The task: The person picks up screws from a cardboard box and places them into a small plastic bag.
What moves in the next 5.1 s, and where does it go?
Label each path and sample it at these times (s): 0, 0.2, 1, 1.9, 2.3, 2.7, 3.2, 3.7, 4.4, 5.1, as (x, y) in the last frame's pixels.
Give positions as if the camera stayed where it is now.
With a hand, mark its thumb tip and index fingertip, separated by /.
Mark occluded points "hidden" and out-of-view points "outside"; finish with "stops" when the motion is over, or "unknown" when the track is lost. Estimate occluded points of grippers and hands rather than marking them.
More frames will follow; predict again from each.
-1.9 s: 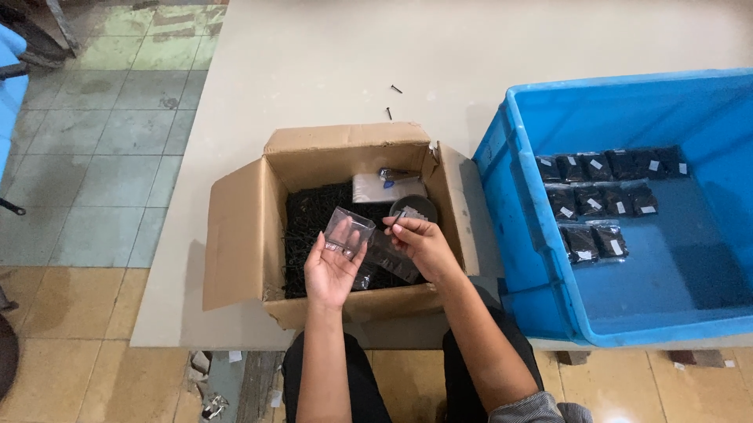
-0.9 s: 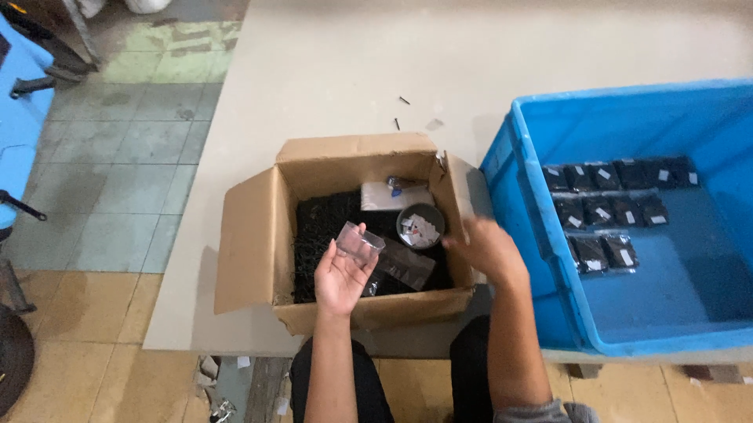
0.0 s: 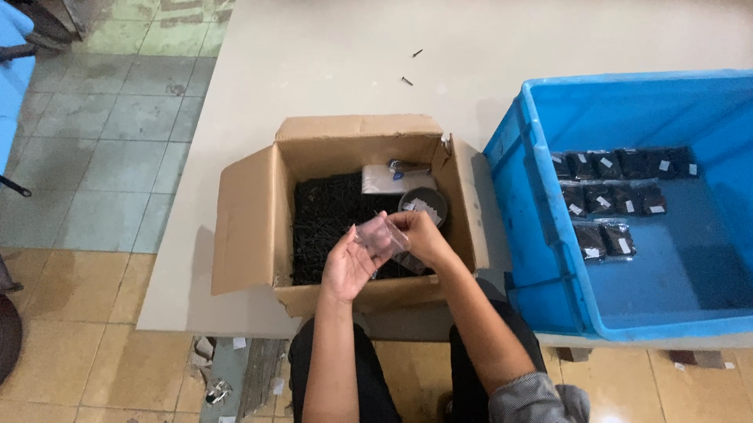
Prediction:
small clear plastic bag: (381, 236) (313, 222) (291, 229) (292, 229) (294, 229) (297, 227) (352, 244) (383, 251) (351, 238) (359, 232)
black screw: hidden hidden hidden hidden hidden (323, 195) (354, 216) (388, 230) (386, 251) (386, 233)
left hand: (350, 223)/(377, 216) (289, 228)/(304, 215) (262, 239)/(278, 220) (263, 239)/(278, 221) (265, 239)/(281, 221) (269, 237)/(285, 220) (326, 243)/(345, 235) (360, 248)/(376, 243) (334, 240)/(346, 229) (339, 228)/(355, 222)
right hand: (378, 230)/(375, 224) (371, 218)/(369, 213) (332, 239)/(337, 234) (338, 236)/(341, 235) (326, 243)/(326, 240) (325, 207)/(326, 202) (354, 229)/(352, 224) (385, 240)/(383, 232) (384, 254)/(389, 259) (383, 236)/(387, 235)

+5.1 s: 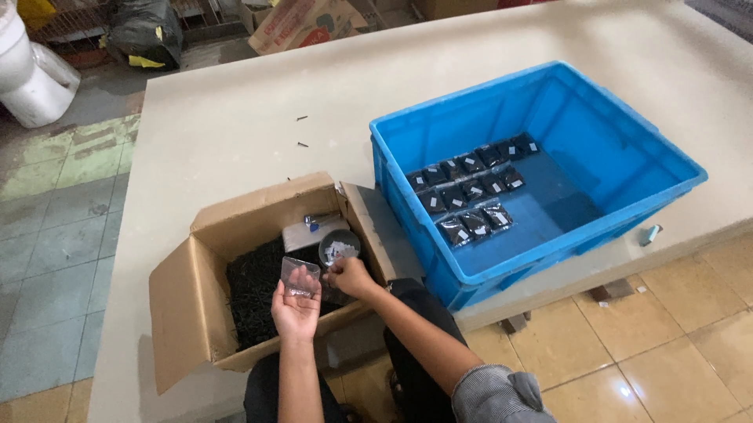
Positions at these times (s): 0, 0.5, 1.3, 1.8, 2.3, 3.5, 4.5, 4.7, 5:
small clear plastic bag: (300, 278) (327, 282) (332, 284) (333, 285) (336, 288) (320, 277) (337, 285) stops
black screw: (326, 271) (326, 268) (325, 262) (329, 265) (336, 270) (348, 260) (356, 265) (357, 267) hidden
left hand: (280, 280)/(294, 271) (307, 282)/(318, 275) (313, 288)/(323, 277) (313, 286)/(327, 273) (316, 284)/(332, 271) (303, 280)/(313, 271) (314, 285)/(326, 276) (316, 286)/(328, 275) (320, 286)/(333, 277)
right hand: (323, 275)/(328, 274) (328, 267)/(328, 268) (327, 271)/(327, 263) (330, 272)/(335, 275) (335, 279)/(340, 281) (351, 258)/(351, 255) (356, 275)/(357, 277) (356, 277)/(359, 280) (356, 284)/(357, 281)

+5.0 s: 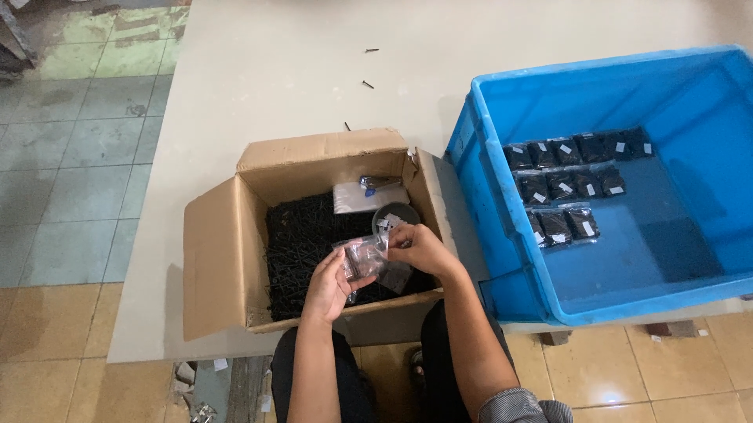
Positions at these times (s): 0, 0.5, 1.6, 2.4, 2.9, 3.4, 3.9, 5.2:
small clear plastic bag: (364, 256) (361, 256) (294, 238) (288, 242) (289, 242) (301, 233) (329, 246) (324, 241)
black screw: hidden hidden hidden hidden hidden (325, 219) (354, 226) (364, 223)
left hand: (343, 248)/(357, 240) (346, 249)/(358, 240) (281, 246)/(287, 238) (277, 250)/(281, 241) (277, 249)/(281, 241) (276, 245)/(293, 236) (300, 245)/(325, 239) (299, 243)/(321, 234)
right hand: (382, 257)/(384, 254) (376, 232)/(369, 252) (333, 233)/(335, 234) (324, 245)/(324, 243) (323, 242)/(327, 245) (330, 222)/(327, 221) (356, 232)/(358, 233) (361, 229)/(361, 213)

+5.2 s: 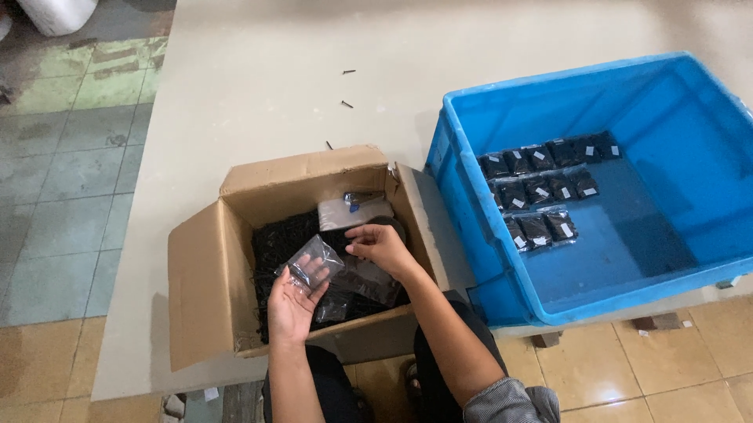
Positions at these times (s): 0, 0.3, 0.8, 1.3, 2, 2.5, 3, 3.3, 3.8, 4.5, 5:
small clear plastic bag: (311, 264) (303, 262) (292, 253) (274, 259) (279, 261) (280, 264) (281, 262) (288, 259) (317, 270) (311, 264) (324, 274)
black screw: hidden hidden hidden hidden hidden hidden hidden (319, 238) (334, 260) (323, 250) hidden
left hand: (286, 268)/(308, 257) (280, 268)/(300, 256) (271, 262)/(288, 249) (260, 270)/(271, 257) (265, 271)/(276, 259) (265, 273)/(277, 261) (265, 272)/(277, 260) (271, 266)/(284, 254) (285, 266)/(313, 255) (281, 264)/(310, 250) (292, 265)/(322, 251)
right hand: (347, 249)/(346, 233) (345, 246)/(345, 240) (336, 246)/(335, 237) (320, 240)/(320, 238) (323, 255)/(324, 252) (328, 238)/(331, 237) (344, 248)/(350, 248) (322, 243)/(324, 243) (328, 277)/(327, 275) (325, 254)/(319, 248) (322, 269)/(323, 266)

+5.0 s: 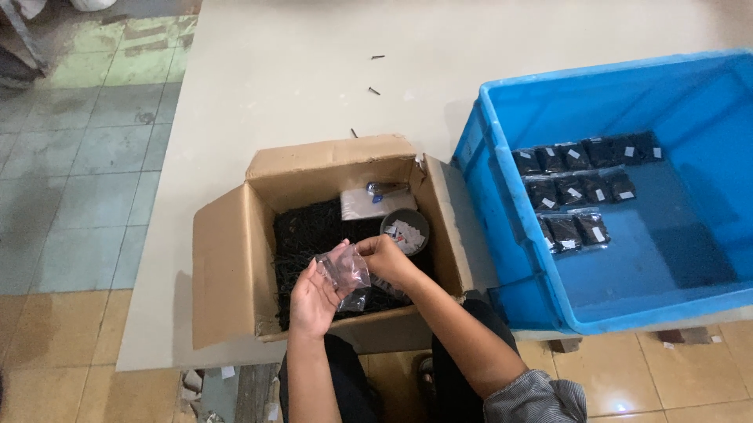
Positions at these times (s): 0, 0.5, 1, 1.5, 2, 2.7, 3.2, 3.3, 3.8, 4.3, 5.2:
black screw: hidden hidden hidden (369, 237) (371, 238) (371, 242) (370, 244) (370, 246) (367, 255) (360, 241) hidden
left hand: (312, 258)/(343, 245) (311, 256)/(339, 246) (315, 261)/(342, 251) (311, 261)/(331, 251) (320, 261)/(341, 252) (344, 266)/(341, 255) (331, 261)/(335, 256) (331, 261)/(336, 256) (346, 264)/(348, 257) (339, 263)/(346, 257) (357, 270)/(360, 259)
right hand: (341, 263)/(342, 260) (341, 260)/(342, 261) (351, 264)/(353, 262) (370, 245)/(370, 242) (369, 250)/(376, 250) (370, 249)/(376, 253) (370, 244)/(371, 248) (368, 252)/(370, 253) (364, 260)/(366, 257) (366, 251)/(362, 240) (361, 264)/(361, 262)

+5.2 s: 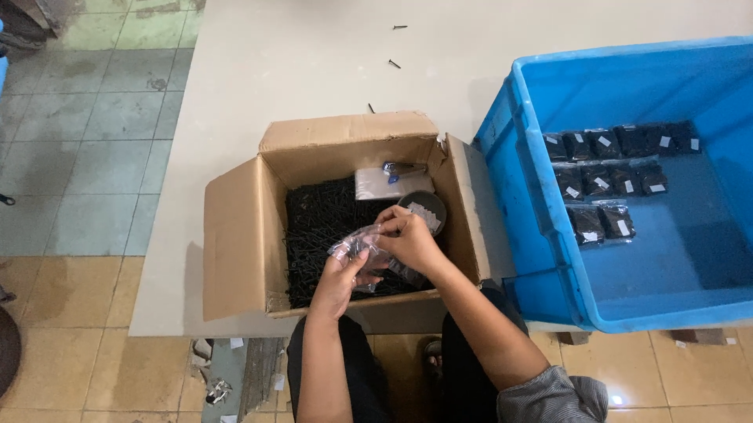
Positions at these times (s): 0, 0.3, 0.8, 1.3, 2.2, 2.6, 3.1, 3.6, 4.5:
small clear plastic bag: (359, 247) (360, 252) (351, 244) (356, 241) (312, 235) (312, 234) (313, 235) (347, 239) (330, 240)
black screw: hidden hidden hidden hidden hidden hidden hidden (369, 227) (361, 241)
left hand: (368, 249)/(371, 238) (358, 243)/(368, 236) (351, 240)/(356, 233) (354, 239)/(359, 232) (305, 237)/(308, 233) (303, 237)/(306, 234) (303, 238)/(307, 235) (341, 237)/(348, 232) (321, 240)/(337, 227)
right hand: (373, 243)/(373, 241) (376, 249)/(382, 251) (368, 235)/(363, 245) (362, 237)/(363, 231) (359, 228)/(363, 225) (356, 231)/(359, 227) (354, 225)/(358, 223) (369, 237)/(364, 240) (363, 235)/(362, 233)

